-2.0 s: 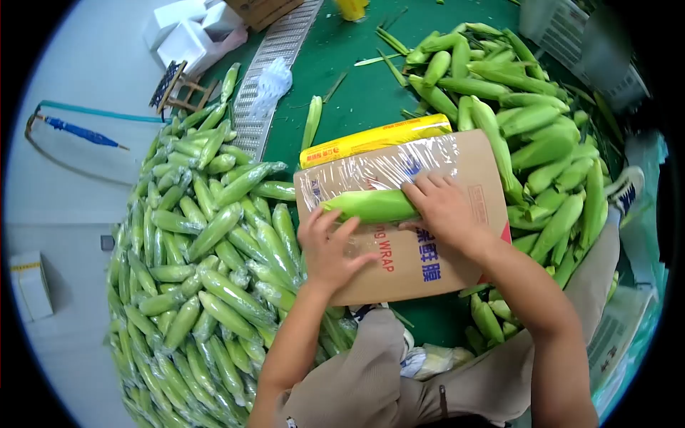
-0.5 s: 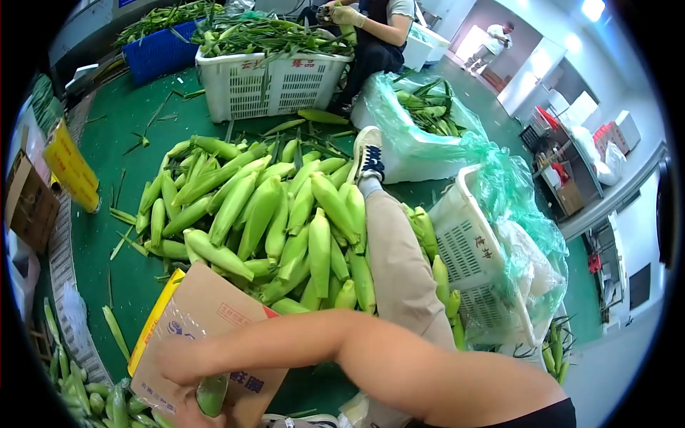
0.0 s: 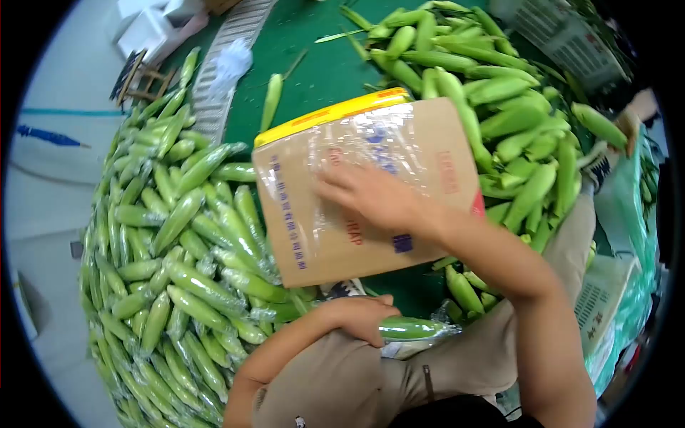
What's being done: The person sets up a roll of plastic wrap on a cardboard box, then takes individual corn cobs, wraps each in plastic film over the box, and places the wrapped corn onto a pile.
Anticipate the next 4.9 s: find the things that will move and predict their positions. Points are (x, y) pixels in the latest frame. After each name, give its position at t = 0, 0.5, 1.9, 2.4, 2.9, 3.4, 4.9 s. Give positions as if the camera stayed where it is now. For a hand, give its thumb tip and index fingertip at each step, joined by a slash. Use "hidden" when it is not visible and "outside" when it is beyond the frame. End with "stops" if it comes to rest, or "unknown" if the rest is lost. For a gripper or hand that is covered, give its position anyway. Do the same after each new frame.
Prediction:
green corn cob: (407, 328) (356, 317) hidden hidden hidden hidden hidden
green corn cob: (461, 112) (461, 112) (340, 174) (356, 180) (354, 183) (327, 180) (336, 240)
left hand: (379, 347)/(396, 323) (320, 318)/(333, 297) (359, 232)/(347, 198) (354, 202)/(346, 160) (351, 204)/(344, 162) (302, 237)/(286, 221) (289, 256)/(284, 250)
right hand: (348, 232)/(328, 195) (383, 335)/(381, 302) (399, 185)/(387, 144) (441, 203)/(434, 189) (439, 199)/(433, 187) (365, 197)/(362, 159) (376, 251)/(369, 224)

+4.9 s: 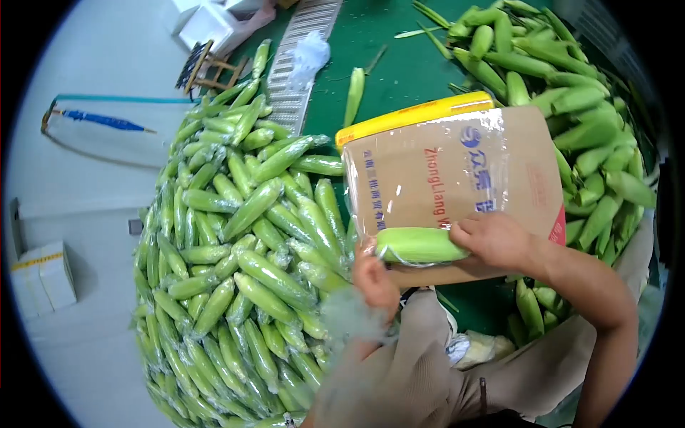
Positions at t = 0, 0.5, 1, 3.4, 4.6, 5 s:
green corn cob: (426, 244) (399, 155) (444, 223) hidden hidden hidden
green corn cob: hidden hidden hidden (636, 194) (440, 178) (415, 176)
left hand: (377, 257)/(372, 250) (389, 128)/(377, 116) (430, 232)/(426, 204) (428, 247)/(425, 215) (436, 199)/(429, 160) (395, 226)/(375, 196)
right hand: (463, 259)/(460, 230) (422, 184)/(420, 133) (431, 208)/(428, 175) (619, 225)/(636, 196) (520, 204)/(516, 196) (448, 198)/(453, 163)

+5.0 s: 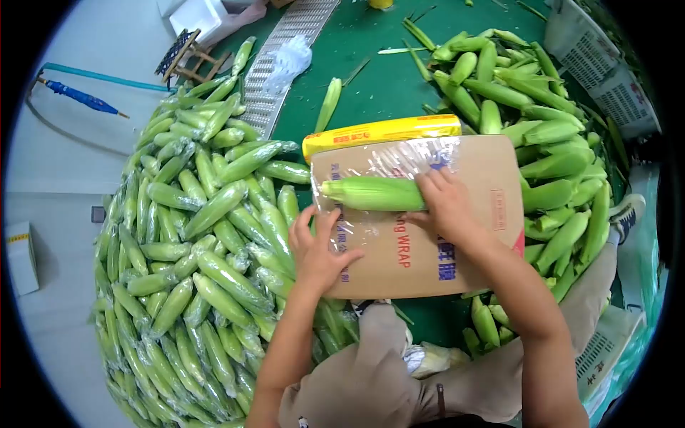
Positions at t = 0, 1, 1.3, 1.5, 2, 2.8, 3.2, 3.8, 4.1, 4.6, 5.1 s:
green corn cob: (380, 194) (378, 161) (389, 227) (414, 254) (423, 330) (351, 306) (186, 219) hidden hidden hidden hidden
green corn cob: hidden hidden (552, 196) (552, 196) (552, 196) (552, 196) (552, 196) (543, 161) (438, 194) (416, 198) (406, 198)
left hand: (356, 240)/(340, 210) (376, 148)/(360, 119) (397, 233)/(402, 202) (404, 262)/(408, 234) (395, 355)/(416, 321) (374, 331)/(365, 289) (176, 222)/(193, 208) (392, 270)/(387, 239) (409, 250)/(406, 217) (406, 217)/(412, 176) (406, 220)/(407, 176)
right hand: (410, 217)/(419, 185) (399, 185)/(399, 143) (402, 251)/(406, 207) (394, 232)/(385, 192) (404, 300)/(395, 267) (389, 295)/(359, 286) (387, 327)/(377, 291) (566, 174)/(560, 146) (482, 211)/(481, 173) (476, 246)/(467, 231) (416, 213)/(418, 177)

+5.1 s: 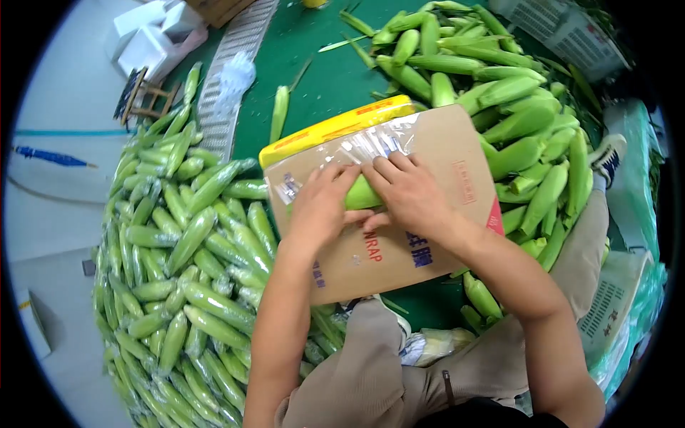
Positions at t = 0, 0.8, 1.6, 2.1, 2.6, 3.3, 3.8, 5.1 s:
green corn cob: (359, 193) (341, 183) (329, 192) (327, 185) (373, 243) (387, 331) (192, 261) hidden
left hand: (365, 214)/(355, 169) (305, 254)/(287, 231) (315, 169)/(301, 158) (335, 201)/(325, 162) (365, 274)/(358, 248) (358, 332)/(361, 312) (225, 294)/(224, 284) (365, 251)/(348, 219)
right hand: (373, 205)/(366, 169) (383, 216)/(359, 162) (349, 210)/(343, 168) (342, 200)/(346, 167) (339, 204)/(315, 167) (417, 351)/(410, 324) (283, 301)/(271, 291) (544, 205)/(539, 194)

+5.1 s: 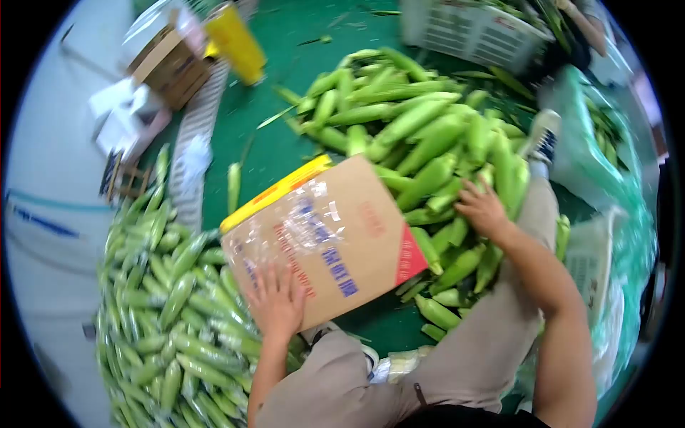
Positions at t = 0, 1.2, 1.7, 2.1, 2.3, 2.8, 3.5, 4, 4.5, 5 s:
green corn cob: (478, 187) (266, 236) (253, 238) (261, 246) (275, 287) (251, 217) (361, 359) (321, 357) (123, 287) (108, 288)
green corn cob: (426, 182) (426, 182) (426, 182) (426, 182) (426, 182) (426, 182) (426, 182) (426, 182) (426, 182) (415, 196)
left hand: (301, 290)/(283, 267) (277, 251)/(258, 226) (267, 286)/(234, 257) (235, 282)/(232, 276) (262, 297)/(257, 287) (253, 220)/(242, 205) (343, 370)/(353, 352) (290, 353)/(298, 337) (122, 296)/(127, 283) (302, 295)/(289, 272)
right hand: (469, 214)/(460, 206) (336, 236)/(326, 229) (285, 242)/(268, 209) (298, 258)/(277, 228) (308, 296)/(290, 263) (278, 234)/(266, 204) (292, 274)/(271, 244) (355, 369)/(347, 334) (255, 339)/(235, 304) (440, 206)/(436, 171)

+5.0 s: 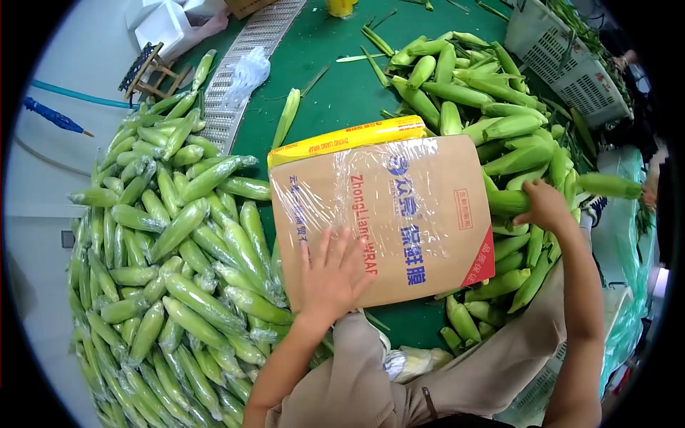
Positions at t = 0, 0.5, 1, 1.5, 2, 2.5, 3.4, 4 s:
green corn cob: (503, 202) (365, 214) (372, 208) (351, 207) (351, 249) (332, 180) (400, 315) (390, 337)
left hand: (363, 272)/(358, 240) (385, 235)/(382, 194) (377, 229)/(379, 186) (345, 260)/(326, 228) (286, 266)/(287, 260) (316, 151)/(301, 130) (380, 345)/(388, 321) (371, 355)/(389, 325)
right hand: (523, 223)/(530, 188) (399, 231)/(393, 184) (451, 234)/(442, 221) (388, 228)/(382, 188) (395, 267)/(387, 230) (363, 207)/(363, 158) (361, 263)/(339, 224) (410, 353)/(405, 318)

